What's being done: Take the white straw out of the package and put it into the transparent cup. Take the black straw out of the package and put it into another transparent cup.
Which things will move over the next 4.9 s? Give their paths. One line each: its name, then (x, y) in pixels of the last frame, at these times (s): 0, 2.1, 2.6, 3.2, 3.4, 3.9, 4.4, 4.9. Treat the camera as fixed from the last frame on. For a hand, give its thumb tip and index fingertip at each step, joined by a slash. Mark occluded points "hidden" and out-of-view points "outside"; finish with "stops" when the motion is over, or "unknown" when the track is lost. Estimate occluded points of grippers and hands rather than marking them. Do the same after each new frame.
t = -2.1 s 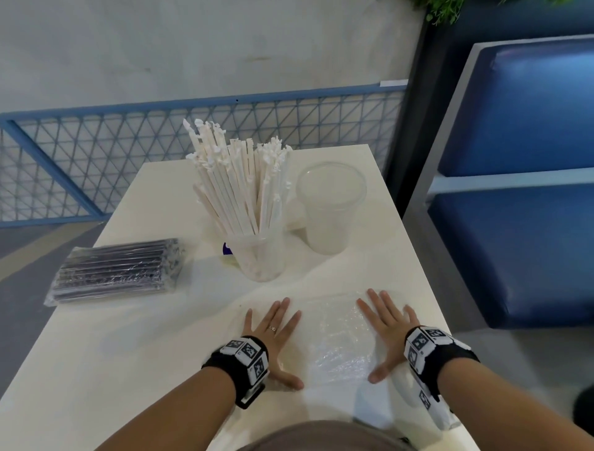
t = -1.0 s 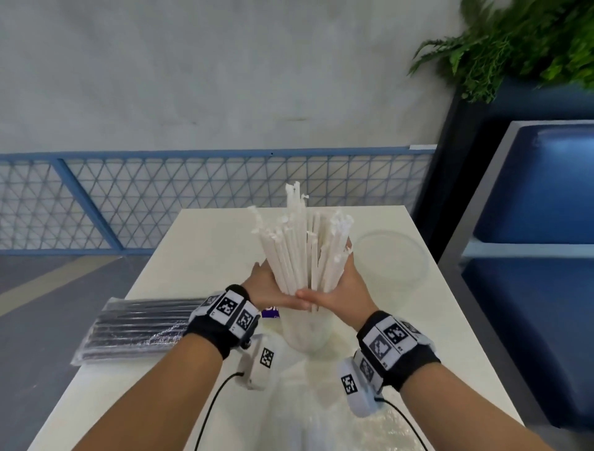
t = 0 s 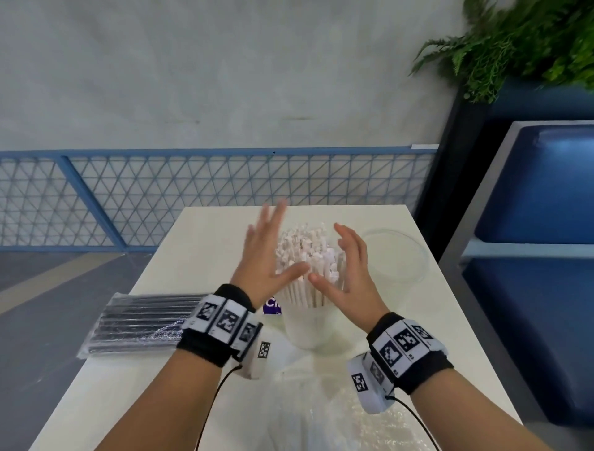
wide transparent cup: (390, 270) hidden hidden (385, 296) stops
plastic package of black straws: (146, 325) (146, 325) (146, 325) (146, 325) (146, 325) (156, 322) (165, 304) (198, 364)

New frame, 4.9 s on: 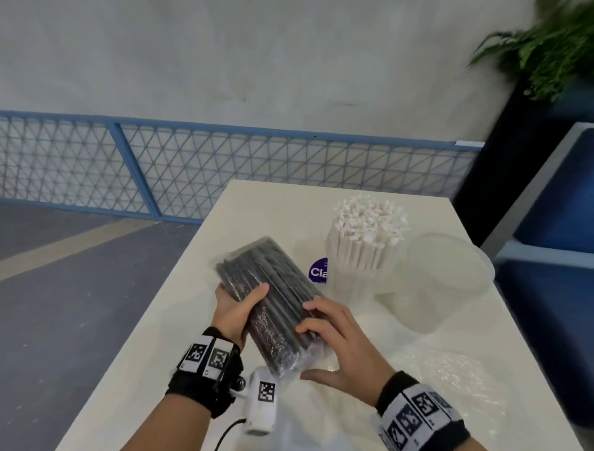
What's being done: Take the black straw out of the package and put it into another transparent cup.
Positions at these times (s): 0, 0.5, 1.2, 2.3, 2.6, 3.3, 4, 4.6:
plastic package of black straws: (272, 305) (334, 328) (432, 322) (387, 320) (384, 319) (387, 317) (396, 326) (396, 327)
left hand: (270, 285)/(246, 280) (340, 330)/(297, 294) (431, 329)/(395, 274) (380, 323)/(362, 266) (379, 321)/(358, 266) (384, 326)/(365, 271) (396, 340)/(373, 276) (404, 330)/(372, 267)
right hand: (297, 368)/(297, 323) (365, 363)/(371, 298) (469, 311)/(494, 274) (446, 285)/(425, 273) (432, 281)/(420, 273) (496, 215)/(494, 226) (419, 282)/(408, 262) (458, 231)/(455, 232)

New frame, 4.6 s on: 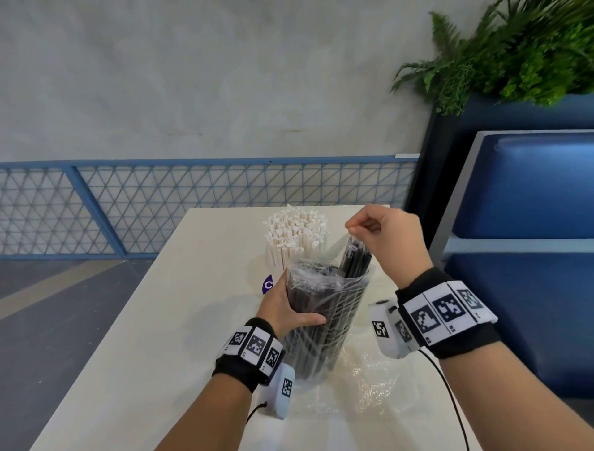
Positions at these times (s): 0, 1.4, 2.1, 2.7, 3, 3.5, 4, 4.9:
plastic package of black straws: (322, 318) (319, 317) (317, 314) (310, 315) (311, 313) (313, 316) stops
small bunch of black straws: (354, 260) (366, 235) (436, 197) (412, 208) (379, 257) (399, 254) stops
left hand: (327, 319)/(302, 269) (327, 314)/(302, 267) (323, 309)/(291, 264) (317, 309)/(294, 269) (316, 312)/(294, 271) (324, 316)/(293, 273) (324, 318)/(290, 272) (320, 322)/(298, 273)
right hand: (350, 227)/(346, 228) (330, 245)/(344, 234) (394, 198)/(404, 194) (372, 217)/(380, 207) (357, 241)/(373, 229) (328, 262)/(337, 255) (327, 290)/(336, 258) (318, 299)/(329, 276)

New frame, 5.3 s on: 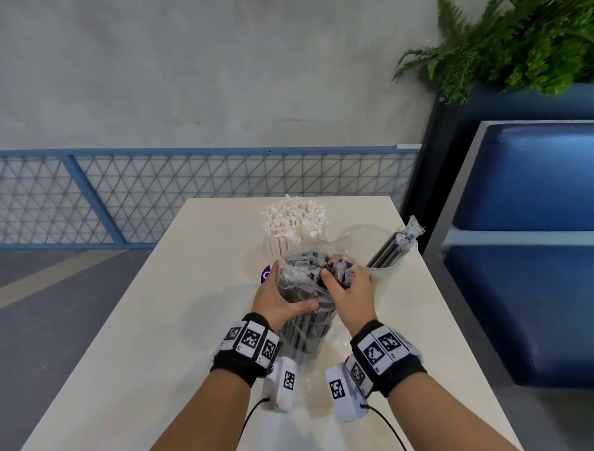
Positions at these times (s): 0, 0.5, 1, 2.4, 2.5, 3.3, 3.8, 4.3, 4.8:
bunch of black straws: (338, 274) (344, 256) (371, 228) (397, 214) (390, 228) (372, 239) (362, 228) stops
left hand: (321, 305)/(294, 262) (320, 299)/(290, 256) (321, 298)/(295, 254) (314, 290)/(291, 254) (317, 292)/(297, 256) (320, 298)/(299, 261) (318, 298)/(295, 260) (316, 311)/(300, 269) (317, 304)/(296, 268)
right hand: (323, 268)/(329, 262) (334, 229)/(348, 216) (347, 221)/(360, 211) (362, 215)/(387, 201) (364, 217)/(395, 198) (366, 234)/(367, 219) (342, 239)/(342, 228) (304, 293)/(313, 254) (311, 259)/(324, 245)

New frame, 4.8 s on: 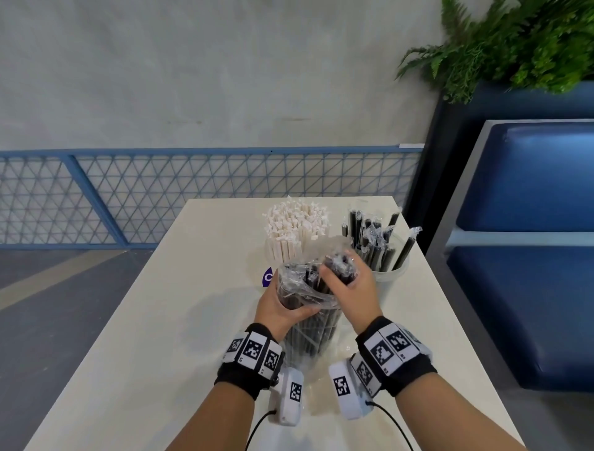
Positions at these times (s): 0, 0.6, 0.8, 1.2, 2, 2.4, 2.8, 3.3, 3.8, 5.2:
plastic package of black straws: (313, 309) (307, 310) (307, 311) (304, 310) (307, 302) (305, 300) (306, 302) (310, 307) (304, 310) (299, 311)
bunch of black straws: (338, 272) (342, 260) (347, 261) (389, 226) (439, 203) (404, 218) (385, 244) (380, 244) (387, 245) hidden
left hand: (320, 308)/(299, 272) (315, 300)/(295, 271) (317, 301)/(297, 270) (316, 299)/(297, 269) (310, 290)/(293, 264) (317, 289)/(292, 264) (316, 294)/(291, 267) (316, 297)/(292, 269) (324, 313)/(300, 268) (307, 302)/(300, 284)
right hand: (314, 264)/(328, 248) (332, 237)/(346, 221) (319, 271)/(327, 260) (376, 208)/(383, 209) (428, 185)/(447, 180) (386, 209)/(405, 197) (369, 231)/(386, 219) (371, 238)/(370, 222) (308, 297)/(311, 263) (332, 236)/(339, 227)

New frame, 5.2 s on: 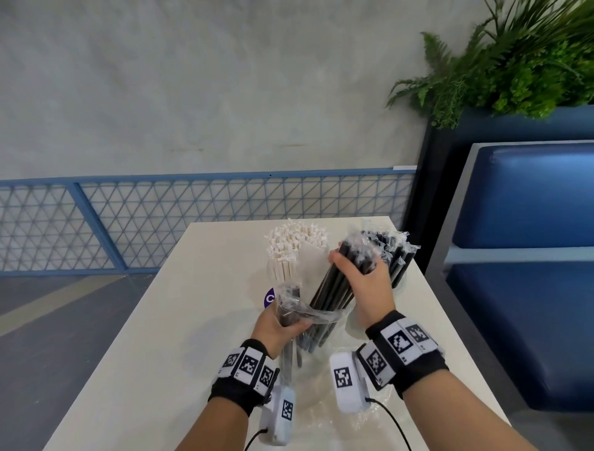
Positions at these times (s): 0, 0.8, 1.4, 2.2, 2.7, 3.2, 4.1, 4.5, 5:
plastic package of black straws: (302, 330) (307, 328) (316, 328) (305, 323) (307, 321) (315, 317) (314, 316) (320, 319) (314, 314)
bunch of black straws: (336, 288) (375, 258) (367, 263) (405, 240) (388, 248) (381, 259) (386, 264) stops
left hand: (310, 322)/(303, 303) (306, 312)/(301, 293) (320, 309)/(314, 299) (298, 301)/(290, 281) (300, 296)/(292, 277) (309, 297)/(301, 279) (329, 320)/(320, 284) (340, 355)/(315, 282) (329, 335)/(323, 297)
right hand: (332, 256)/(338, 247) (396, 215)/(406, 213) (373, 214)/(382, 204) (438, 196)/(455, 191) (384, 217)/(393, 206) (367, 245)/(386, 228) (318, 301)/(319, 283) (313, 340)/(304, 303) (322, 279)/(321, 273)

